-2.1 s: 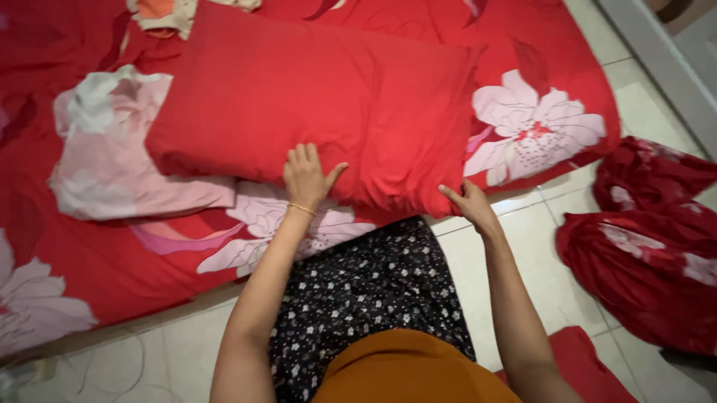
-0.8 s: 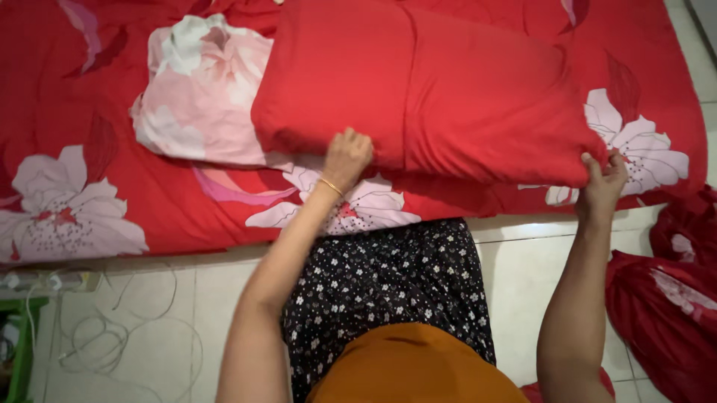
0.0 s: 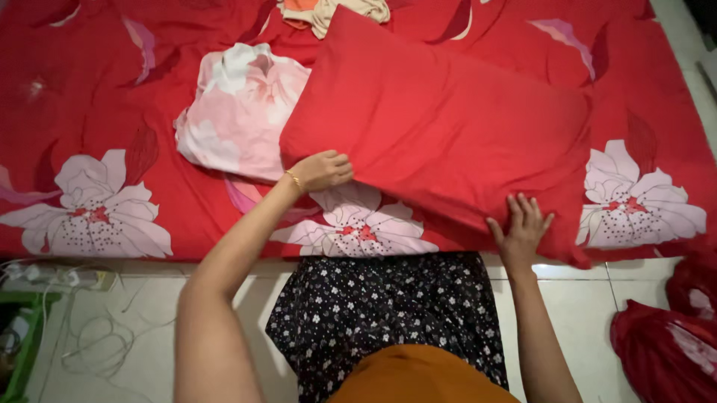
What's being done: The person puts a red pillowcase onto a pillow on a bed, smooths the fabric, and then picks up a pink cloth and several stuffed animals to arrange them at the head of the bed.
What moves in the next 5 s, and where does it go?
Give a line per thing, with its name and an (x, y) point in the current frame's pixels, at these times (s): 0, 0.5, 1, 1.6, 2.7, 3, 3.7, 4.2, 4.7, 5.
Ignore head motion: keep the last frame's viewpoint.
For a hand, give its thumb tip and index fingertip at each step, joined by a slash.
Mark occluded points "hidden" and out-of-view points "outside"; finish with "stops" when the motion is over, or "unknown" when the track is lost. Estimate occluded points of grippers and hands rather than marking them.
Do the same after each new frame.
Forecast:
pillow in a plain red pillowcase: (443, 137) (439, 143) (434, 142) (454, 129) (442, 165) (450, 164) (451, 165) (430, 156) (427, 164) (418, 175)
left hand: (342, 178)/(343, 175) (316, 153)/(291, 155) (275, 129)/(273, 145) (312, 122)/(315, 134) (281, 176)/(282, 183) (297, 176)/(297, 184) (329, 110)/(322, 114) (287, 101)/(282, 108) (313, 75)/(303, 70) (360, 85)/(354, 82)
right hand: (485, 216)/(511, 196) (407, 214)/(411, 193) (383, 200)/(369, 183) (449, 152)/(441, 144) (406, 220)/(424, 212) (421, 211)/(440, 215) (409, 166)/(417, 160) (416, 152)/(423, 135) (516, 115)/(536, 102) (527, 102)/(542, 98)

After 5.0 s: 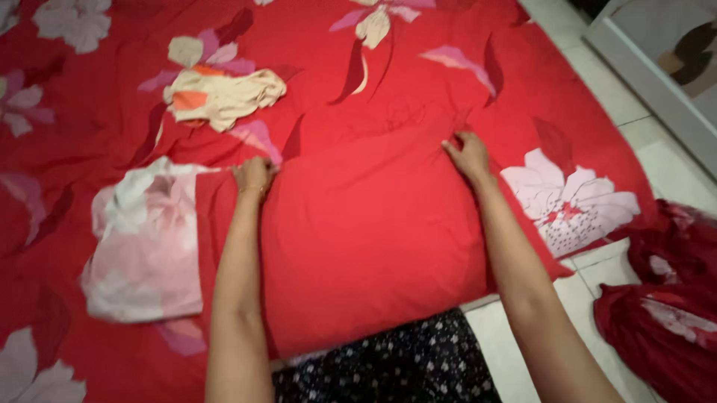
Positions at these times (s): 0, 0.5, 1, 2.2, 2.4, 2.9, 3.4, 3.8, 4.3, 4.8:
pillow in a plain red pillowcase: (364, 241) (362, 249) (362, 235) (359, 235) (351, 232) (364, 233) (362, 234) (367, 233) (361, 234) (361, 235)
left hand: (277, 168)/(271, 166) (288, 133)/(282, 137) (375, 102)/(370, 106) (443, 96)/(430, 106) (449, 96)/(440, 101) (455, 95)/(458, 77) (461, 161)/(455, 129) (324, 263)/(301, 238) (318, 337)/(313, 333) (301, 344)/(300, 341)
right hand: (444, 141)/(457, 131) (464, 129)/(472, 132) (465, 97)/(470, 105) (552, 251)/(530, 255) (547, 260)/(535, 272) (553, 220)/(581, 201) (421, 269)/(437, 230) (470, 282)/(473, 278) (492, 251)/(486, 264) (418, 276)/(421, 289)

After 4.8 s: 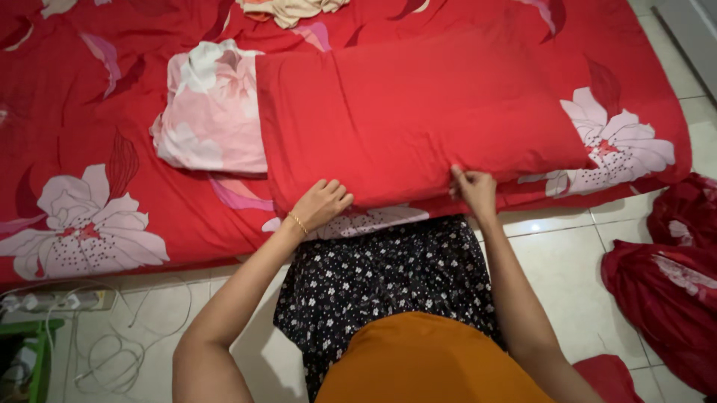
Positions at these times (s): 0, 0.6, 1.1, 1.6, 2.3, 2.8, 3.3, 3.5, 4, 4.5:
pillow in a plain red pillowcase: (412, 115) (413, 121) (402, 117) (400, 125) (407, 128) (409, 128) (400, 139) (405, 140) (394, 127) (379, 124)
left hand: (343, 202)/(343, 199) (283, 197)/(281, 199) (255, 185)/(267, 195) (275, 225)/(277, 222) (243, 70)/(247, 83) (241, 60)/(229, 54) (229, 73)/(243, 76) (216, 79)/(230, 97) (224, 80)/(218, 90) (355, 141)/(325, 111)
right hand: (454, 167)/(453, 184) (393, 198)/(403, 188) (328, 222)/(334, 219) (362, 180)/(361, 160) (324, 144)/(320, 123) (334, 57)/(337, 49) (345, 52)/(347, 51) (330, 57)/(335, 55) (333, 72)/(334, 46) (407, 123)/(420, 94)

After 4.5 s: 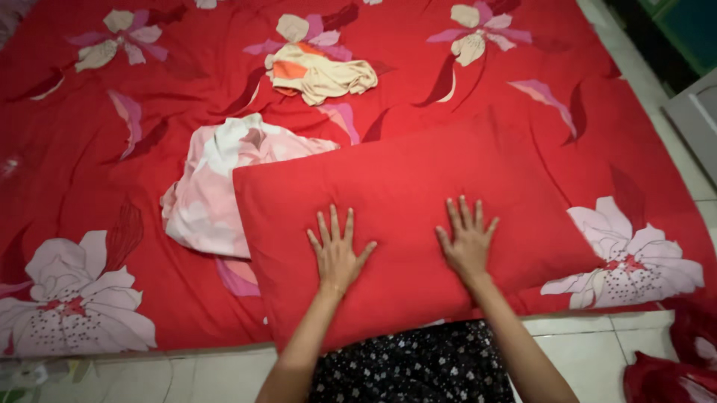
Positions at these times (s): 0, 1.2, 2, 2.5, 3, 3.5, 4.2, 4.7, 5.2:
pillow in a plain red pillowcase: (403, 224) (435, 137) (432, 132) (415, 162) (410, 175) (408, 199) (410, 208) (405, 193) (409, 199)
left hand: (376, 240)/(348, 205) (300, 68)/(288, 51) (325, 209)/(327, 203) (315, 274)/(308, 273) (333, 280)/(326, 287) (325, 294)/(333, 295) (355, 274)/(325, 252) (411, 253)/(388, 221) (409, 247)/(386, 216)
right hand: (432, 225)/(448, 197) (431, 321)/(435, 318) (534, 212)/(541, 215) (529, 269)/(527, 268) (482, 272)/(497, 265) (514, 263)/(523, 268) (514, 246)/(527, 227) (456, 227)/(477, 205) (455, 227)/(477, 205)

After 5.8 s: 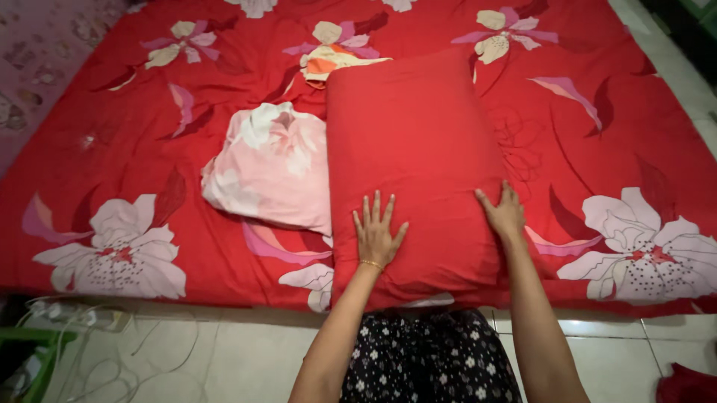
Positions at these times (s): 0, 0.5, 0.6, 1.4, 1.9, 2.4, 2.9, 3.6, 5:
pillow in a plain red pillowcase: (417, 179) (413, 170) (409, 156) (486, 135) outside (268, 141) (254, 110) (332, 46) outside
left hand: (408, 224)/(391, 194) (396, 220)/(379, 189) (387, 216)/(370, 186) outside outside (269, 96)/(273, 99) (270, 246)/(287, 219) outside/(333, 2) outside
right hand: (478, 194)/(508, 183) (478, 182)/(487, 203) (472, 173)/(488, 186) outside/(687, 342) outside (327, 174)/(325, 115) (425, 145)/(458, 95) (471, 142)/(502, 40) outside

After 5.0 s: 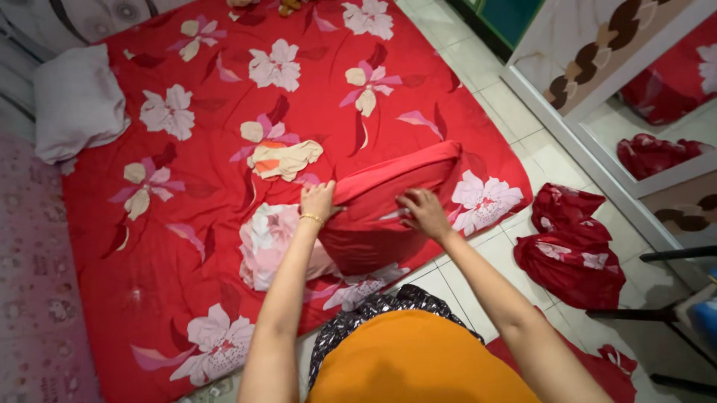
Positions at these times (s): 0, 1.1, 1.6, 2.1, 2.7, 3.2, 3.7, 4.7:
pillow in a plain red pillowcase: (383, 210) (394, 212) (411, 225) (393, 212) (396, 219) (393, 224) (502, 292) outside
left hand: (345, 209)/(332, 185) (446, 203)/(465, 185) (452, 223)/(472, 210) (411, 247)/(401, 240) (311, 213)/(305, 210) (321, 194)/(321, 179) (478, 219)/(486, 219) outside
right hand: (403, 217)/(400, 197) (463, 226)/(466, 223) (480, 234)/(479, 233) (477, 218)/(477, 216) (498, 216)/(499, 212) (478, 250)/(489, 246) (575, 382)/(580, 370) outside

